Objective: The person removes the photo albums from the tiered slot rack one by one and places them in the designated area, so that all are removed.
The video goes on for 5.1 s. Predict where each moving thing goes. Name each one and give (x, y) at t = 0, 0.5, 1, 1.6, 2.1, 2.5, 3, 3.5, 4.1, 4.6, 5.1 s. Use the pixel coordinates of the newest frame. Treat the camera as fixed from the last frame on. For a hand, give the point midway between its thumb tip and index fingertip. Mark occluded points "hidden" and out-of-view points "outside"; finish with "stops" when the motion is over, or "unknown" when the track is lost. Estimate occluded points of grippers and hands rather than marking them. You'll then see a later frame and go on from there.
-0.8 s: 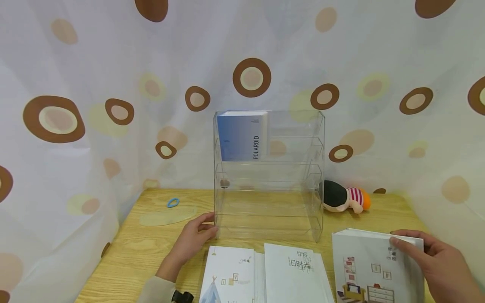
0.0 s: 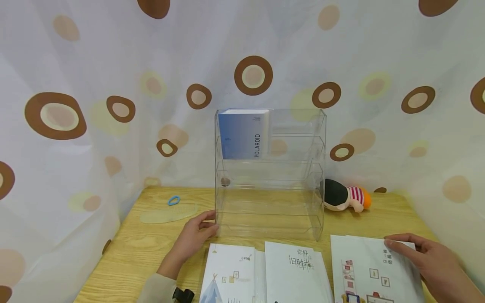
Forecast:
white photo album with room illustration: (376, 274) (375, 276) (367, 276) (361, 275) (358, 274) (358, 274) (357, 274) (357, 274) (347, 271) stops
right hand: (382, 234) (376, 240) (368, 245) (363, 246) (364, 248) (364, 250) (362, 249) (362, 249) (358, 232) (341, 200) (308, 162)

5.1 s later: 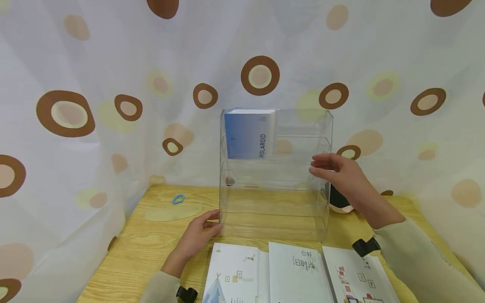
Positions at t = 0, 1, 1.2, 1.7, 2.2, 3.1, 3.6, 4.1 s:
blue Polaroid photo album: (249, 135) (249, 135) (250, 135) (251, 134) (251, 134) (253, 126) (264, 123) (284, 141)
right hand: (313, 163) (273, 120) (269, 117) (264, 114) (263, 113) (267, 104) (280, 98) (297, 113)

